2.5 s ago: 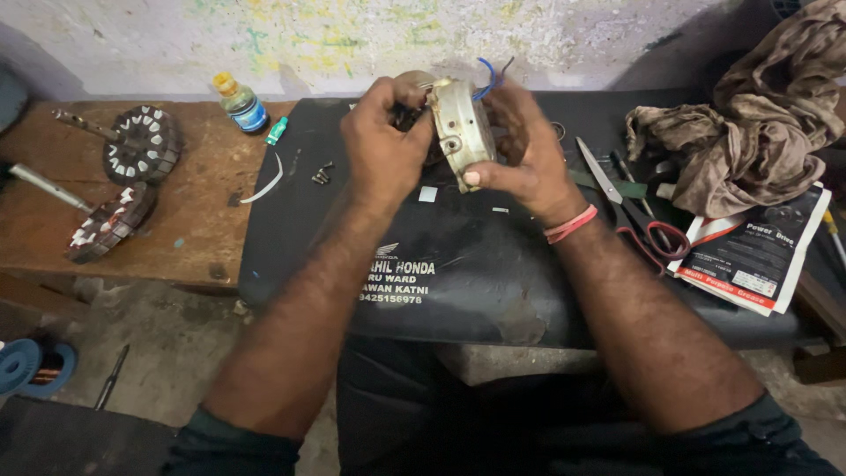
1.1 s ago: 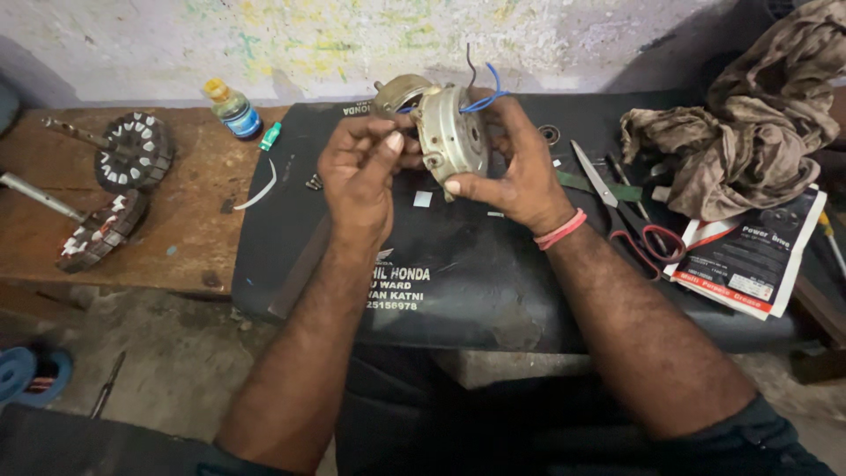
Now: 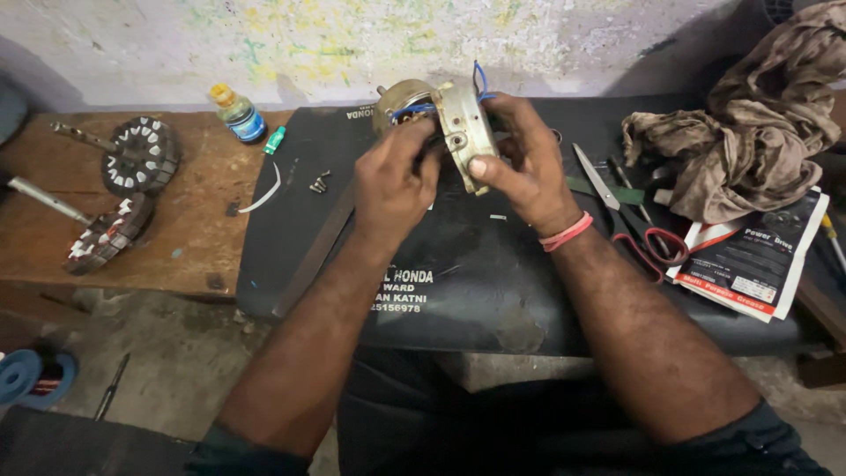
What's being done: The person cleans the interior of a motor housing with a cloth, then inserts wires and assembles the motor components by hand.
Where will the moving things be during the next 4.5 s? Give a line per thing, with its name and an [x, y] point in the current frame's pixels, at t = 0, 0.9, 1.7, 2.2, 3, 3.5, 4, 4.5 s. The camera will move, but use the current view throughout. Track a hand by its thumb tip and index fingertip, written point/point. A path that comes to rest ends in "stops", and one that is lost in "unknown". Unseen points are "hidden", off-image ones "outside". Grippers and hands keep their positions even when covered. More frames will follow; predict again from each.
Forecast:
silver motor end cover: [464, 135] [460, 138] [451, 137] [453, 136] [441, 141] [454, 140] [449, 138] [445, 142]
blue and black lead wires: [481, 90] [481, 90] [473, 90] [478, 87] [467, 101] [481, 94] [479, 94] [474, 101]
left hand: [434, 146]/[430, 122] [433, 129]/[436, 120] [433, 136]/[422, 124] [438, 138]/[437, 125] [429, 138]/[426, 123] [449, 148]/[442, 122] [443, 150]/[440, 130] [426, 138]/[430, 126]
right hand: [474, 166]/[481, 105] [459, 181]/[476, 106] [445, 188]/[469, 106] [446, 186]/[469, 106] [440, 195]/[463, 114] [447, 189]/[469, 107] [444, 188]/[465, 106] [441, 193]/[463, 112]

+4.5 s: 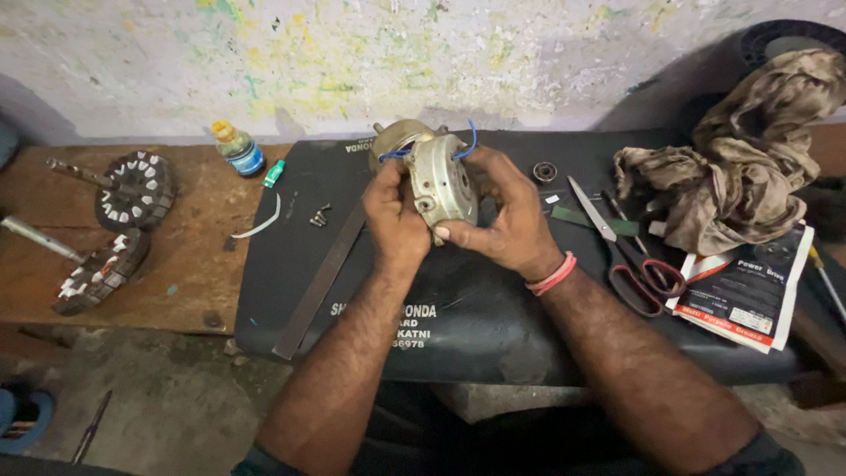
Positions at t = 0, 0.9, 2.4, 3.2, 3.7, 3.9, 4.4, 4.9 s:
silver motor end cover: [443, 184] [442, 181] [446, 183] [456, 167] [492, 143] [492, 144] [511, 155] [511, 153]
blue and black lead wires: [469, 144] [468, 147] [470, 144] [470, 124] [481, 124] [480, 126] [488, 134] [486, 140]
left hand: [423, 177]/[427, 167] [418, 181]/[420, 167] [429, 180]/[431, 177] [418, 166]/[420, 124] [459, 143]/[464, 117] [459, 148]/[470, 123] [460, 155]/[471, 130] [468, 157]/[469, 137]
right hand: [440, 233]/[458, 155] [437, 234]/[461, 147] [442, 234]/[460, 153] [472, 196]/[468, 146] [548, 128]/[491, 122] [551, 123]/[488, 117] [588, 111]/[512, 135] [594, 115]/[502, 133]

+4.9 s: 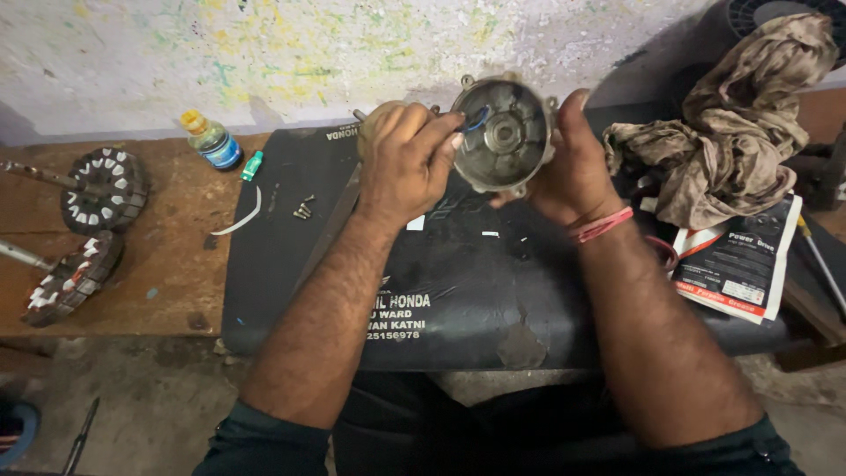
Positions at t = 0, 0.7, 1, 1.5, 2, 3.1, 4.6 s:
silver motor end cover: [502, 134] [479, 152] [484, 150] [487, 151] [476, 161] [447, 164] [436, 169]
blue and black lead wires: [476, 120] [449, 126] [438, 128] [442, 131] [443, 122] [478, 102] [467, 110]
left hand: [458, 140]/[458, 119] [451, 154]/[457, 131] [452, 155]/[459, 129] [448, 163]/[460, 134] [450, 150]/[446, 139] [438, 144]/[415, 125] [390, 173]/[376, 144]
right hand: [587, 91]/[492, 113] [524, 118]/[470, 128] [533, 112]/[473, 114] [536, 114]/[475, 116] [509, 136]/[456, 131] [463, 205]/[460, 129] [431, 225]/[456, 139]

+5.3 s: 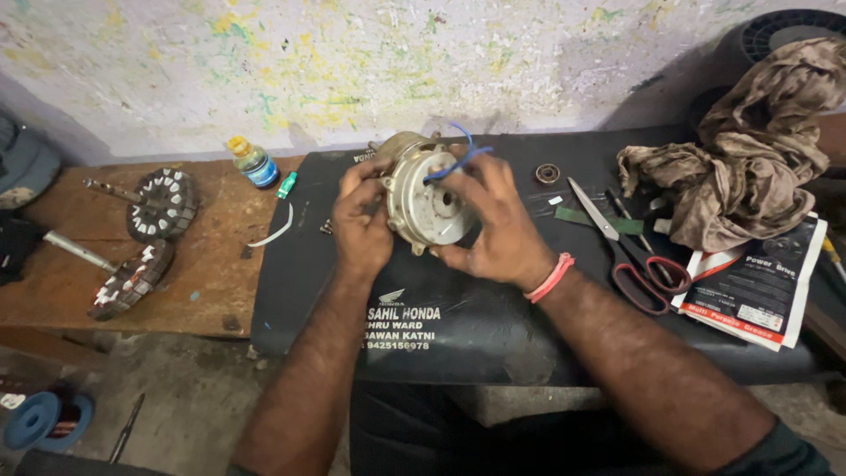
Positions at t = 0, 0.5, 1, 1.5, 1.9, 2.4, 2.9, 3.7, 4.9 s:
silver motor end cover: [430, 197] [424, 201] [428, 192] [421, 188] [412, 189] [413, 192] [417, 195] [423, 189] [414, 191]
blue and black lead wires: [459, 156] [446, 209] [449, 207] [445, 209] [451, 207] [440, 215] [444, 205] [437, 210] [404, 243]
left hand: [394, 195]/[397, 182] [390, 195]/[392, 171] [416, 205]/[396, 171] [405, 192]/[393, 177] [401, 192]/[389, 179] [398, 187]/[380, 186] [390, 183]/[378, 192] [414, 209]/[386, 176] [415, 215]/[396, 201]
right hand: [439, 247]/[441, 175] [434, 246]/[416, 185] [437, 238]/[419, 177] [418, 219]/[414, 184] [409, 207]/[411, 192] [428, 226]/[419, 215] [435, 246]/[438, 143] [420, 225]/[426, 139] [423, 229]/[416, 152]

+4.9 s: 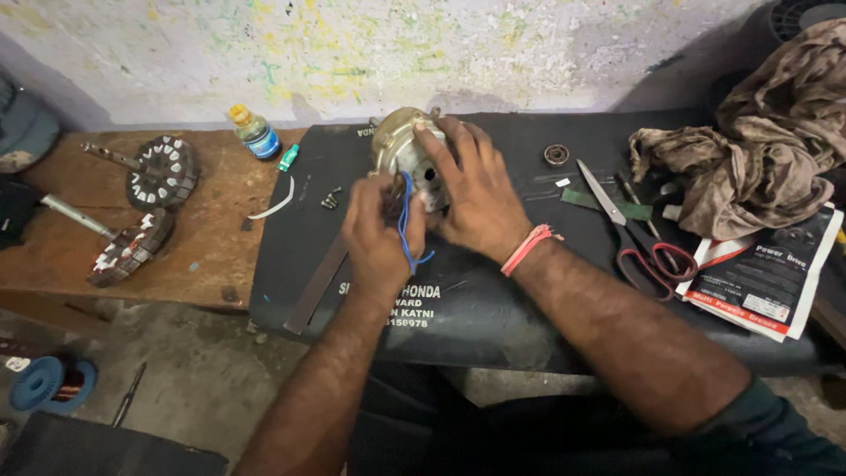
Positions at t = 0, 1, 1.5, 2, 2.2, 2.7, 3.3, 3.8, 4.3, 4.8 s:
silver motor end cover: [418, 169] [418, 158] [431, 155] [430, 162] [428, 162] [425, 167] [431, 164] stops
blue and black lead wires: [406, 222] [415, 227] [456, 219] [462, 211] [463, 209] [462, 218] [475, 211] [479, 205] [484, 201] [488, 158]
left hand: [418, 193]/[398, 178] [424, 188]/[416, 189] [419, 201]/[423, 184] [401, 109]/[423, 105] [405, 122]/[416, 113] [411, 127]/[410, 96] [404, 130]/[414, 117] stops
right hand: [426, 209]/[421, 128] [429, 192]/[446, 123] [430, 209]/[455, 115] [427, 211]/[453, 114] [426, 213]/[446, 115] [419, 223]/[447, 118] [433, 213]/[445, 117] [423, 211]/[448, 119] stops

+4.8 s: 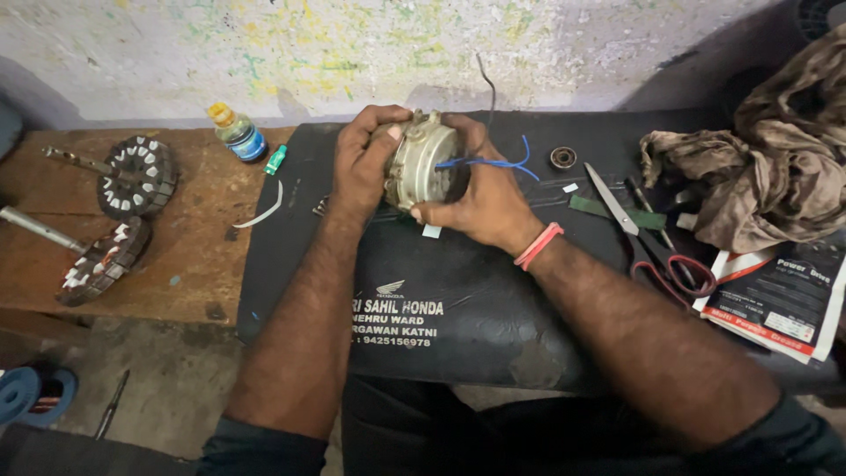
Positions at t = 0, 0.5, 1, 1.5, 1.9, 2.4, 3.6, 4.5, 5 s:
brownish motor body with shaft: [395, 147] [393, 148] [397, 147] [398, 143] [395, 142] [399, 137] [406, 137] stops
blue and black lead wires: [489, 163] [484, 208] [483, 200] [485, 195] [485, 194] [461, 212] [460, 195] [465, 199] [458, 203]
left hand: [396, 131]/[406, 118] [397, 132]/[408, 118] [386, 124]/[401, 111] [450, 197]/[377, 122] [450, 190]/[381, 124] [424, 202]/[384, 122] [438, 202]/[388, 119] [429, 206]/[392, 127] [427, 205]/[397, 126]
right hand: [419, 212]/[447, 116] [425, 230]/[447, 121] [419, 224]/[449, 120] [423, 219]/[447, 114] [428, 218]/[442, 113] [483, 130]/[460, 118] [463, 122]/[432, 120] [443, 143]/[438, 128] [458, 115]/[431, 126]

